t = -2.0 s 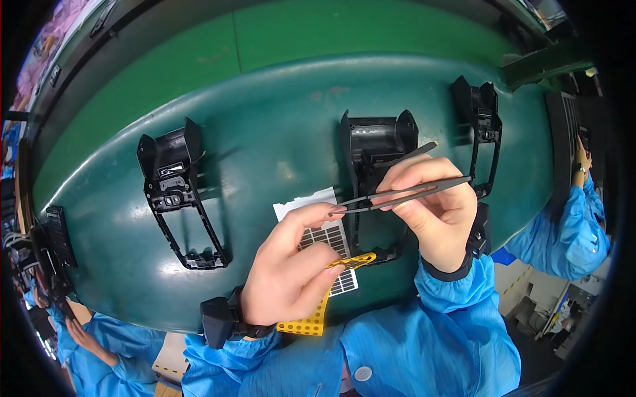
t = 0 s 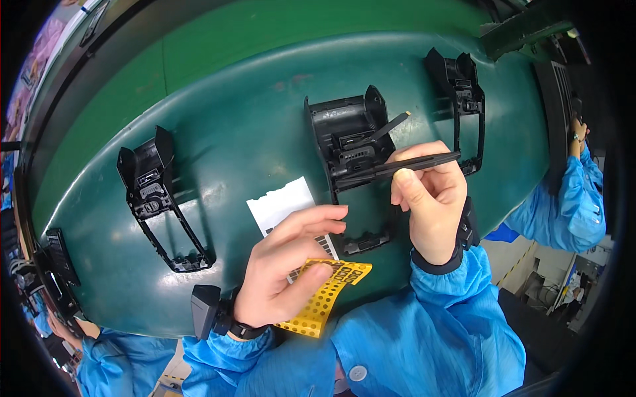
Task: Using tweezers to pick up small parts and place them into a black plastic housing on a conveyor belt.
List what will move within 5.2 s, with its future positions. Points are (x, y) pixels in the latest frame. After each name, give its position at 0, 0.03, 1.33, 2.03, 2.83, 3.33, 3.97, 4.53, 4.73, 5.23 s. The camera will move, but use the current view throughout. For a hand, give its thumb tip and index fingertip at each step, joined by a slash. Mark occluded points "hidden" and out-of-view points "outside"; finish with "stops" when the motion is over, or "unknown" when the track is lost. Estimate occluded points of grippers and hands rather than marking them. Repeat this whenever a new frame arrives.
black tweezers: (399, 167) (400, 167) (409, 203) (395, 208) (416, 166) (415, 158) (417, 159) (420, 184) (413, 209) (398, 207)
yellow sticker strip: (323, 295) (323, 295) (335, 272) (336, 272) (340, 282) (339, 284) (340, 283) (338, 282) (337, 280) (329, 279)
left hand: (329, 267)/(326, 267) (329, 267)/(325, 268) (317, 242)/(318, 230) (319, 240)/(320, 228) (329, 250)/(329, 246) (336, 254)/(332, 252) (336, 255)/(331, 249) (332, 252)/(330, 245) (331, 249)/(333, 241) (325, 244)/(328, 231)
right hand: (396, 175)/(401, 154) (396, 176)/(401, 155) (407, 215)/(415, 187) (399, 218)/(399, 191) (433, 167)/(432, 148) (422, 160)/(423, 144) (419, 162)/(420, 144) (401, 190)/(414, 171) (385, 200)/(406, 190) (372, 200)/(390, 193)

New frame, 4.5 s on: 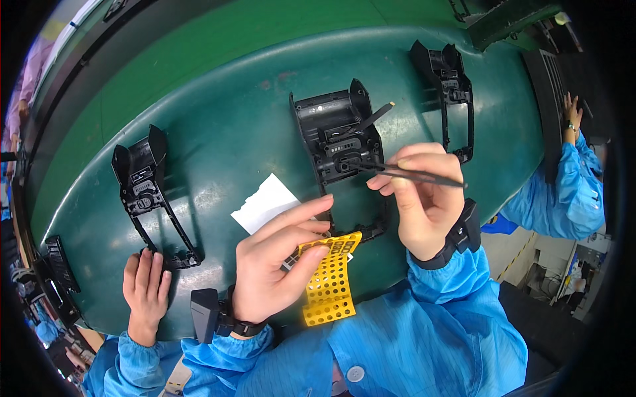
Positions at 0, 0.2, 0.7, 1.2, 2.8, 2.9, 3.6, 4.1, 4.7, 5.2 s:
black tweezers: (407, 175) (402, 200) (387, 199) (374, 194) outside outside (469, 151) (347, 175) (345, 179) (359, 170)
yellow sticker strip: (330, 278) (329, 276) (321, 275) (317, 271) (207, 293) (228, 302) (309, 283) (286, 274) (293, 263) (290, 267)
black plastic housing: hidden hidden outside outside outside outside (454, 91) stops
left hand: (322, 247)/(321, 241) (321, 245)/(324, 237) (315, 240)/(317, 227) (312, 232)/(314, 224) (170, 277)/(174, 275) (207, 289)/(206, 287) (295, 280)/(284, 280) (285, 259)/(274, 259) (293, 259)/(279, 254) (289, 253)/(277, 249)
right hand: (389, 182)/(401, 162) (374, 194)/(393, 181) (361, 194)/(377, 185) (355, 193)/(363, 181) (424, 2)/(435, 3) outside (446, 149)/(423, 154) (343, 186)/(338, 168) (338, 187)/(338, 171) (362, 177)/(363, 156)

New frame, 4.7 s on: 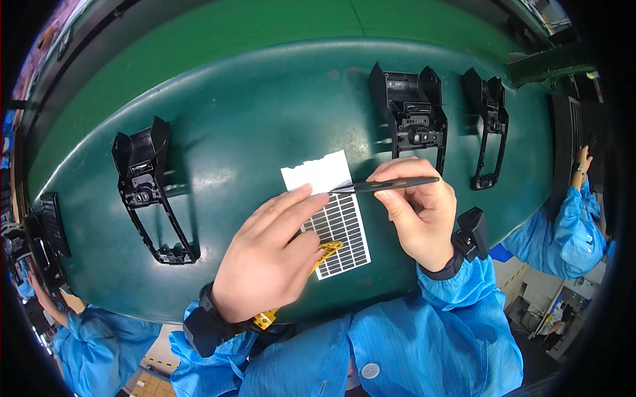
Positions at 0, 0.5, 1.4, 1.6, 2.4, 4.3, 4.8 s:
black tweezers: (385, 186) (402, 179) (437, 158) (436, 158) (437, 160) (424, 200) (437, 197)
yellow sticker strip: (318, 260) (315, 264) (363, 282) (363, 281) (361, 281) (366, 260) (376, 255)
left hand: (318, 257)/(305, 249) (316, 249)/(305, 245) (376, 253)/(363, 252) (375, 254)/(361, 253) (375, 254)/(361, 253) (357, 231)/(343, 229) (352, 228)/(351, 226)
right hand: (376, 192)/(380, 176) (403, 187)/(407, 167) (437, 164)/(443, 142) (436, 164)/(442, 142) (433, 169)/(440, 146) (431, 209)/(430, 183) (450, 200)/(445, 177)

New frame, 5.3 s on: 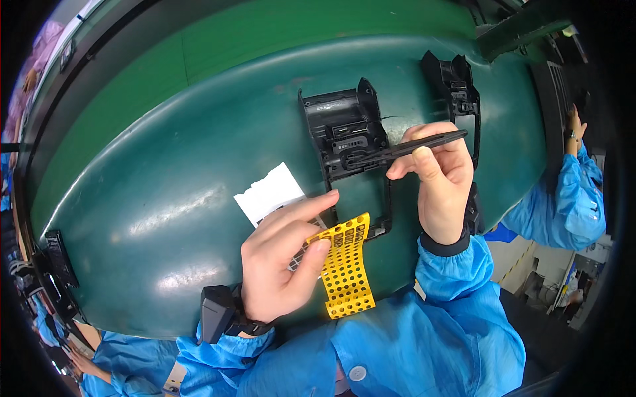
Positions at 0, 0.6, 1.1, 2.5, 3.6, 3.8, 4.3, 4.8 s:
black tweezers: (407, 148) (408, 145) (409, 147) hidden (412, 192) (360, 193) (356, 198) (355, 197)
yellow sticker strip: (345, 266) (350, 264) hidden (238, 283) (305, 307) (305, 306) stops
black plastic housing: (350, 155) (350, 155) (350, 155) (183, 193) (144, 211) stops
black plastic housing: hidden hidden hidden (439, 0) (464, 103) stops
right hand: (416, 151)/(417, 132) (414, 147)/(416, 128) (411, 149)/(414, 130) (453, 12)/(460, 12) (416, 174)/(393, 186) (361, 202)/(354, 180) (351, 206)/(349, 187) (351, 204)/(350, 189)

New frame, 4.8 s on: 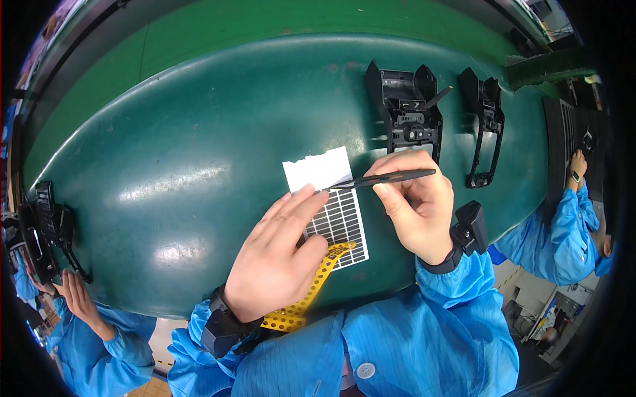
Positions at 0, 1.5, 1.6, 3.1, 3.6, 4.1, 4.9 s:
black tweezers: (383, 180) (444, 141) (444, 141) (458, 176) (463, 128) (465, 128) (472, 137)
yellow sticker strip: (315, 283) (368, 254) (369, 254) (397, 232) (392, 250) stops
left hand: (311, 253)/(306, 250) (374, 219)/(359, 222) (375, 218)/(359, 222) (388, 198)/(377, 201) (387, 222)/(378, 220) (387, 218)/(381, 218) (392, 215)/(382, 218)
right hand: (377, 185)/(379, 171) (441, 148)/(451, 131) (441, 148)/(451, 131) (464, 182)/(464, 159) (472, 130)/(475, 115) (473, 129)/(471, 116) (468, 139)/(477, 124)

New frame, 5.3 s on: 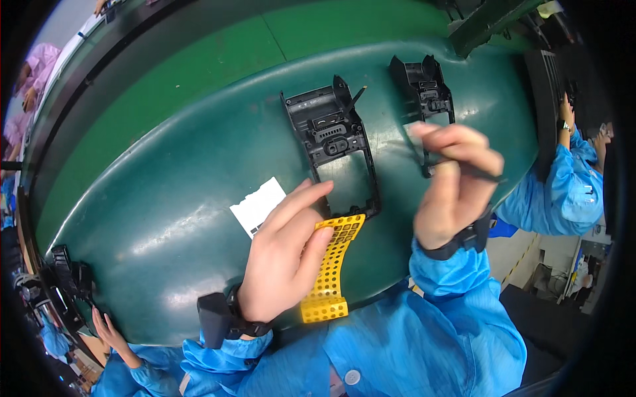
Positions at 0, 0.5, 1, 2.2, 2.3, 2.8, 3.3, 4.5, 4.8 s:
black tweezers: (465, 170) (442, 131) (415, 166) (311, 206) (311, 207) (309, 206) (315, 196) (309, 192) (308, 193)
yellow sticker strip: (331, 268) (266, 266) (184, 282) (278, 300) (278, 300) (270, 300) (269, 301) (262, 331) (261, 333)
black plastic housing: (334, 147) (240, 165) (122, 248) stops
black plastic housing: (429, 104) (403, 119) (327, 148) stops
left hand: (320, 229)/(312, 235) (214, 209)/(228, 189) (139, 264)/(145, 265) (271, 274)/(260, 274) (269, 274)/(259, 274) (262, 268)/(256, 267) (264, 272)/(253, 271) (269, 262)/(263, 254) (270, 262)/(264, 254)
right hand: (437, 161)/(455, 146) (428, 129)/(432, 126) (418, 142)/(390, 144) (306, 214)/(303, 200) (306, 214)/(302, 200) (303, 214)/(300, 202) (314, 203)/(310, 188) (302, 203)/(303, 189) (302, 204)/(302, 190)

